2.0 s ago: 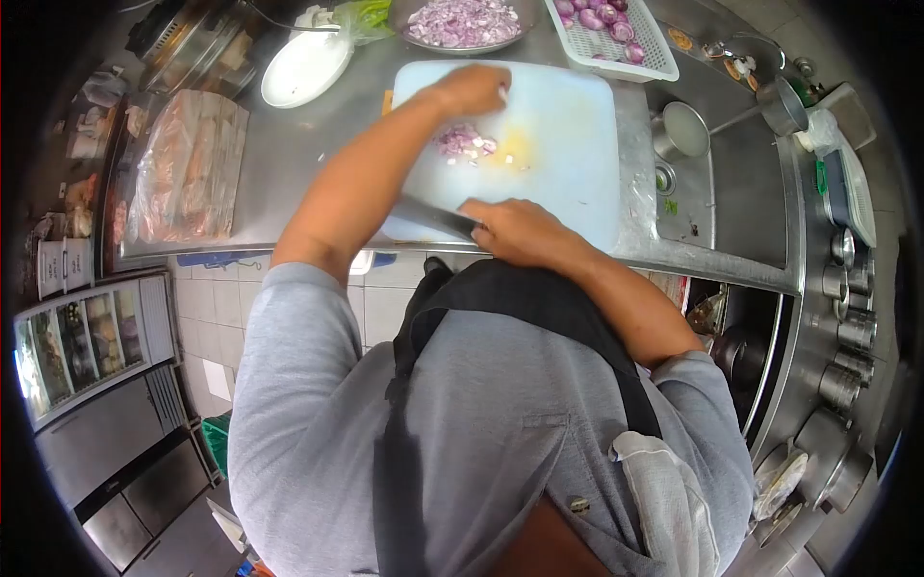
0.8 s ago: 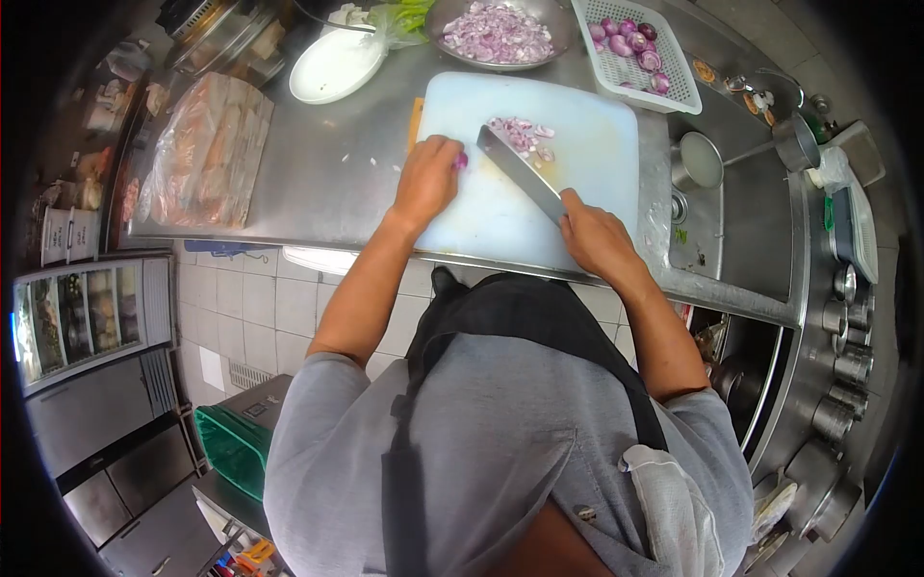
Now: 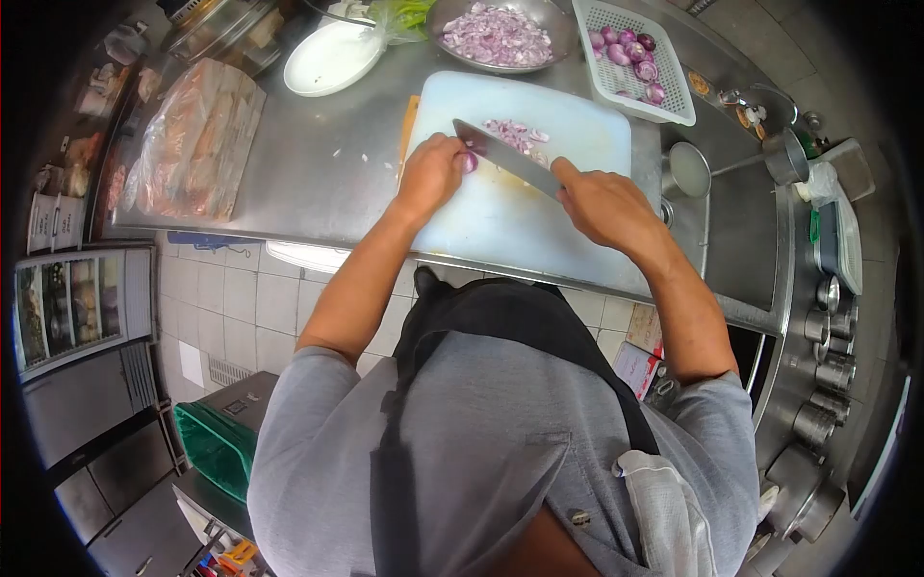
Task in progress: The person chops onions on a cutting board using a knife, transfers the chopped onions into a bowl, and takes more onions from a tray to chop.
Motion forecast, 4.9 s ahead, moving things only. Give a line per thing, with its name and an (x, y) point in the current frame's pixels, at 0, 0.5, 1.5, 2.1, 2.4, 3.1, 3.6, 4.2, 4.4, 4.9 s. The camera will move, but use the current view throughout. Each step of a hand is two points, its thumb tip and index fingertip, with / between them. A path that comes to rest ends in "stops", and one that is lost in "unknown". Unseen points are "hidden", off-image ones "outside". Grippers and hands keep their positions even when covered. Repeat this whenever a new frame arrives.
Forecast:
steel cleaver: (508, 157) (506, 170) (531, 186) (504, 179) (505, 179) (503, 187) (523, 174) (509, 186) (508, 186) (544, 180)
peeled red onion half: (466, 162) (466, 161) (474, 166) (474, 169) (472, 166) (467, 168) (486, 169) stops
left hand: (463, 154)/(462, 148) (460, 164)/(461, 161) (474, 171)/(475, 158) (473, 172)/(473, 164) (467, 171)/(468, 165) (460, 183)/(462, 177) (472, 170)/(480, 167) (471, 173)/(474, 167) (473, 172)/(473, 169) (524, 170)/(497, 121)
right hand: (571, 193)/(568, 180) (562, 204)/(562, 190) (569, 231)/(577, 222) (550, 221)/(553, 211) (547, 223)/(554, 210) (544, 228)/(551, 212) (564, 224)/(570, 209) (548, 231)/(555, 217) (548, 232)/(553, 218) (604, 213)/(578, 194)

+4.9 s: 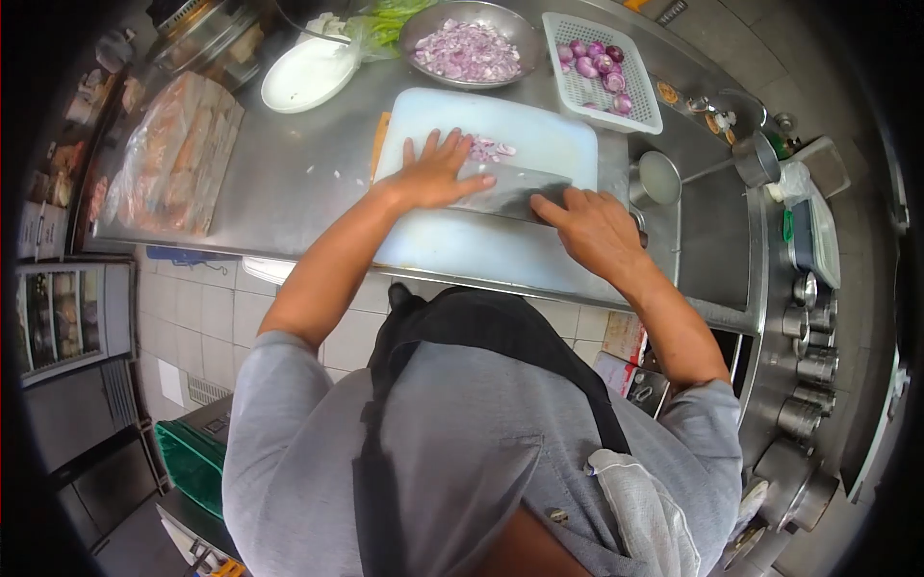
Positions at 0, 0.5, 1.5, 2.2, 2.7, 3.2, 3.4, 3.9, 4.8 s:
steel cleaver: (508, 192) (561, 155) (470, 176) (591, 194) (591, 201) (596, 211) (588, 207) (541, 193) (535, 184)
peeled red onion half: (448, 180) (453, 180) (464, 158) hidden hidden hidden hidden hidden hidden
small pile of chopped onion: (491, 149) (491, 149) (468, 157) (469, 53) hidden hidden hidden hidden hidden
peeled red onion: hidden hidden hidden hidden hidden (553, 122) (484, 168) (459, 157) (459, 157)
left hand: (490, 183)/(464, 136) (450, 227)/(413, 159) (482, 163)/(465, 131) (488, 60)/(483, 37) (601, 105)/(595, 90) (545, 133)/(551, 120) (482, 175)/(485, 168) (438, 148)/(435, 139) (406, 180)/(407, 171)
right hand: (568, 221)/(542, 204) (599, 208)/(591, 179) (452, 219)/(456, 220) (598, 253)/(604, 250) (605, 273)/(605, 262) (600, 272)/(603, 262) (592, 270)/(603, 259) (563, 247)/(572, 238) (570, 246)/(563, 210)

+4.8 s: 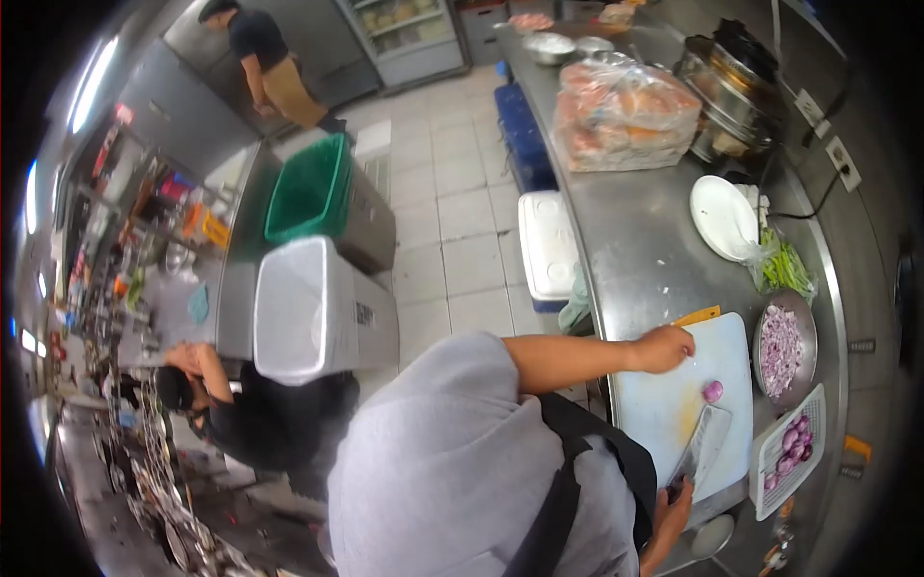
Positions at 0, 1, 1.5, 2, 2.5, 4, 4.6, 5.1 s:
steel cleaver: (702, 449) (707, 443) (707, 462) (711, 436) (713, 432) (702, 427) (712, 421) (708, 415)
left hand: (684, 354)/(690, 351) (656, 337)/(674, 323) (706, 398)/(722, 389) (708, 392)/(718, 382) (702, 393)/(708, 388) (698, 387)/(703, 385) stops
right hand: (663, 496)/(688, 478) (672, 490)/(701, 475) (674, 499)/(681, 497) (681, 477)/(687, 476) (685, 479)/(691, 476) (677, 473)/(685, 472) (692, 472)/(698, 467) (692, 465)/(695, 463)

